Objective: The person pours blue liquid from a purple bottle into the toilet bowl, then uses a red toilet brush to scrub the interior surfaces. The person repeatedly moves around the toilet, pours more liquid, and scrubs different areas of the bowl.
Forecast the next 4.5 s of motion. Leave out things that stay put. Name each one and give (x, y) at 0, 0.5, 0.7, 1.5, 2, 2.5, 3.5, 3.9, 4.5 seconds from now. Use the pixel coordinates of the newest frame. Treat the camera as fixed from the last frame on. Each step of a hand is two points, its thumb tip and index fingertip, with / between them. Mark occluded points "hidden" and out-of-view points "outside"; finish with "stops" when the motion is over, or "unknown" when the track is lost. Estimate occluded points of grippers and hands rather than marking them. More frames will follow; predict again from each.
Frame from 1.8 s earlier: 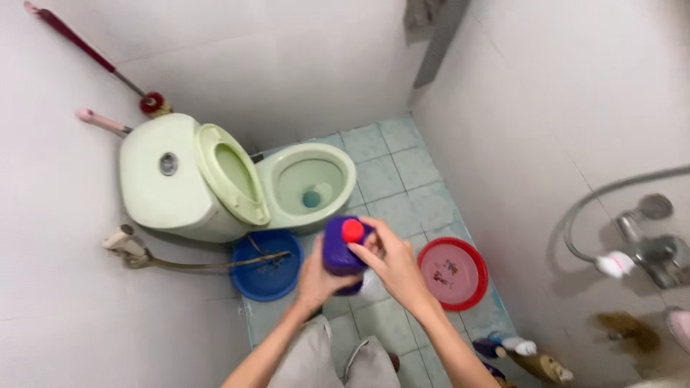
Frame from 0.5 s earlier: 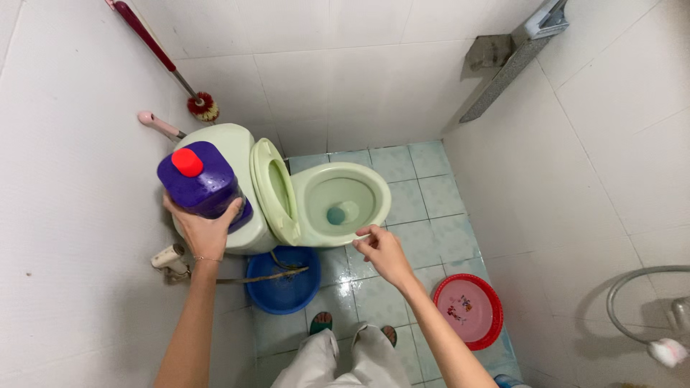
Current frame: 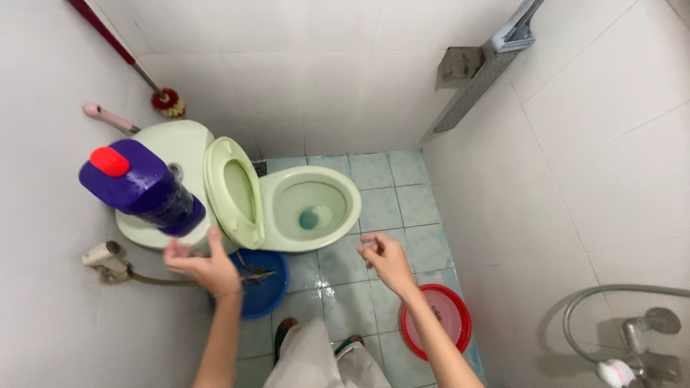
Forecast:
purple cleaner bottle with red cap: (146, 190) (146, 190) (146, 190) (146, 190) (146, 190) (148, 211) (511, 344) (530, 382) (504, 372)
left hand: (214, 227)/(171, 236) (219, 166)/(205, 161) (247, 207)/(253, 191) (258, 226)/(257, 207) (186, 241)/(143, 251) (181, 219)/(123, 228) (482, 363)/(499, 320) (474, 357)/(485, 327) (419, 320)/(424, 288)
right hand: (359, 247)/(362, 241) (278, 173)/(281, 173) (259, 187)/(226, 210) (144, 233)/(132, 152) (134, 233)/(126, 157) (156, 246)/(166, 176) (481, 344)/(511, 363) (519, 380)/outside (442, 331)/(445, 347)

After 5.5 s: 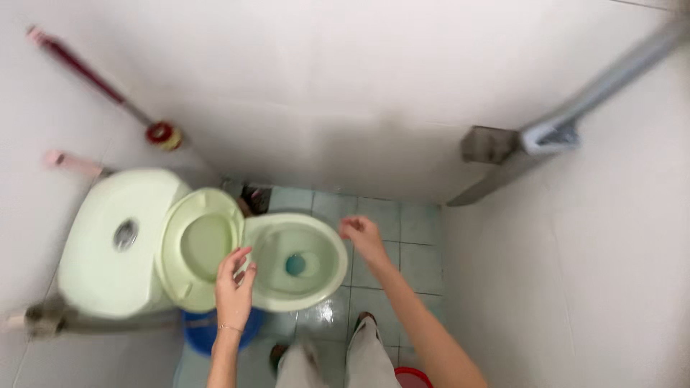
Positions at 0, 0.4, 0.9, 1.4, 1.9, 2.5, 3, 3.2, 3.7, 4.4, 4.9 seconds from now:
red toilet brush: (112, 94) (112, 94) (112, 94) (134, 73) (145, 75) (224, 112) (299, 225) (288, 241) (287, 241) (333, 248) (318, 210)
left hand: (251, 266)/(248, 250) (202, 256)/(197, 241) (178, 228)/(170, 222) (194, 176)/(189, 177) (179, 140)/(170, 138) (257, 217)/(252, 219) (295, 268)/(287, 267) (305, 276)/(300, 275) (316, 275)/(313, 273) (312, 268)/(305, 267) (325, 234)/(321, 232)
right hand: (343, 227)/(342, 223) (269, 189)/(268, 185) (173, 103)/(174, 97) (111, 65)/(118, 56) (130, 71)/(136, 68) (263, 104)/(270, 118) (327, 220)/(335, 222) (313, 241)/(314, 243) (307, 239)/(308, 244) (360, 237)/(358, 235) (338, 205)/(333, 205)

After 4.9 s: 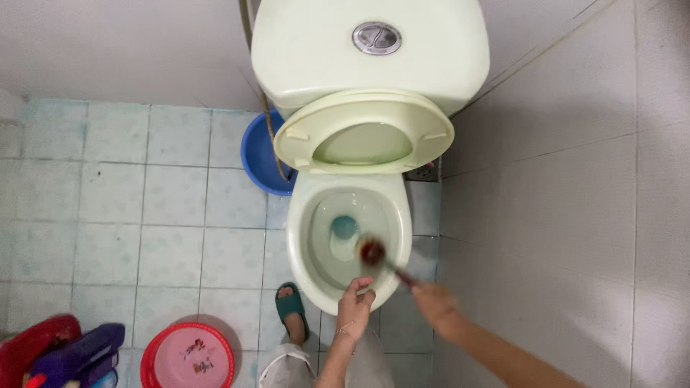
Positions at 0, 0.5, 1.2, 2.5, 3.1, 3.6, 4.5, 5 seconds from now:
red toilet brush: (401, 275) (374, 286) (387, 254) (359, 242) (346, 239) (368, 296) (389, 245) (367, 242)
left hand: (367, 293)/(368, 281) (344, 302)/(344, 289) (343, 298)/(343, 286) (339, 279)/(340, 273) (318, 288)/(319, 285) (326, 282)/(327, 278) (407, 258)/(398, 257) (377, 245)/(371, 253)
right hand: (412, 291)/(409, 280) (388, 300)/(391, 303) (393, 264)/(392, 275) (363, 255)/(363, 263) (340, 254)/(340, 257) (375, 319)/(378, 316) (397, 260)/(391, 265) (370, 253)/(369, 256)

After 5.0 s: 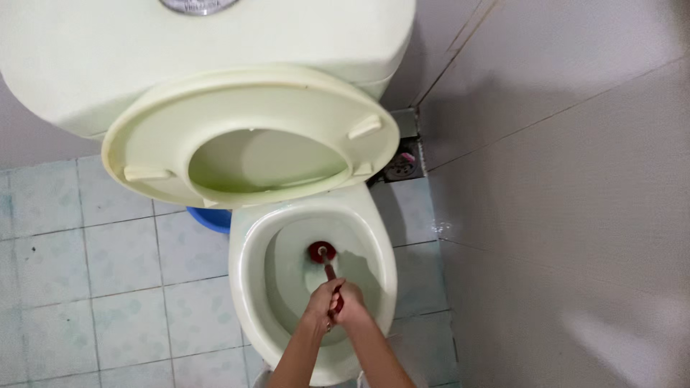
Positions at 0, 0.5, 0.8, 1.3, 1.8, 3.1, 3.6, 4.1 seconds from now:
red toilet brush: (330, 275) (309, 298) (286, 307) (327, 288) (302, 336) (316, 334) (318, 309) (236, 282)
left hand: (342, 277)/(334, 291) (312, 318)/(321, 312) (292, 340)/(303, 334) (343, 313)/(344, 304) (303, 374)/(322, 361) (311, 366)/(296, 366) (313, 330)/(316, 344) (216, 312)/(222, 296)
right hand: (342, 284)/(340, 289) (321, 312)/(311, 331) (302, 332)/(294, 361) (347, 313)/(334, 327) (312, 364)/(310, 375) (402, 333)/(381, 340) (417, 325)/(394, 333) (430, 316)/(407, 327)

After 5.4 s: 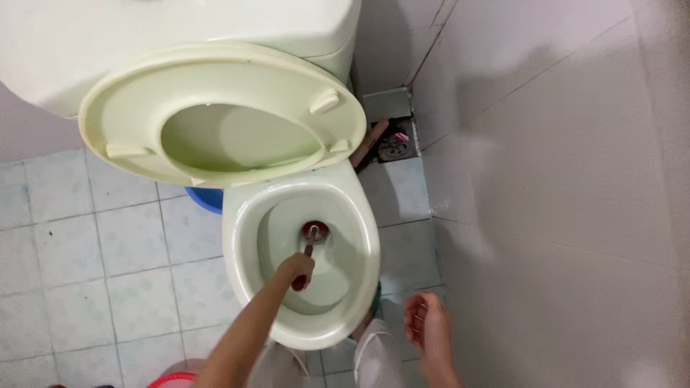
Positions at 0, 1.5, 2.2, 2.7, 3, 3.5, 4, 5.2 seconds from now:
red toilet brush: (307, 253) (243, 279) (295, 253) (290, 270) (289, 274) (325, 262) (324, 270) (348, 284)
left hand: (302, 283)/(297, 286) (232, 286)/(225, 294) (296, 247)/(290, 257) (293, 272)/(290, 288) (293, 281)/(291, 305) (329, 269)/(331, 284) (332, 285)/(331, 292) (264, 345)/(280, 342)
right hand: (422, 293)/(408, 308) (318, 283)/(308, 298) (326, 281)/(315, 300) (312, 284)/(311, 297) (297, 278)/(292, 299) (334, 264)/(326, 273) (323, 282)/(320, 286) (350, 304)/(349, 302)

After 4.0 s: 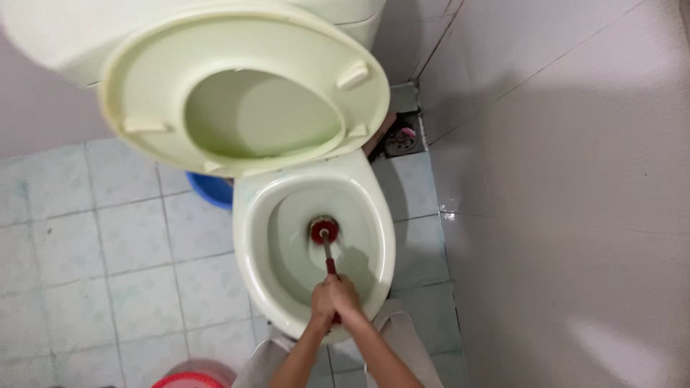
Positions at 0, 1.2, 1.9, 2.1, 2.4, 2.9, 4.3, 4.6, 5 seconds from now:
red toilet brush: (331, 268) (360, 281) (359, 277) (362, 272) (377, 311) (392, 284) (307, 329) (291, 254) (329, 208)
left hand: (339, 284)/(338, 292) (275, 344)/(291, 342) (290, 337)/(295, 329) (290, 341)/(294, 332) (279, 352)/(284, 341) (273, 362)/(275, 347) (253, 329)/(261, 318) (302, 293)/(327, 294) (355, 250)/(372, 247)
right hand: (331, 280)/(328, 285) (363, 301)/(362, 300) (382, 307)/(366, 277) (384, 303)/(370, 279) (403, 332)/(383, 298) (420, 312)/(400, 292) (325, 383)/(323, 329) (330, 278)/(317, 246) (371, 235)/(350, 206)

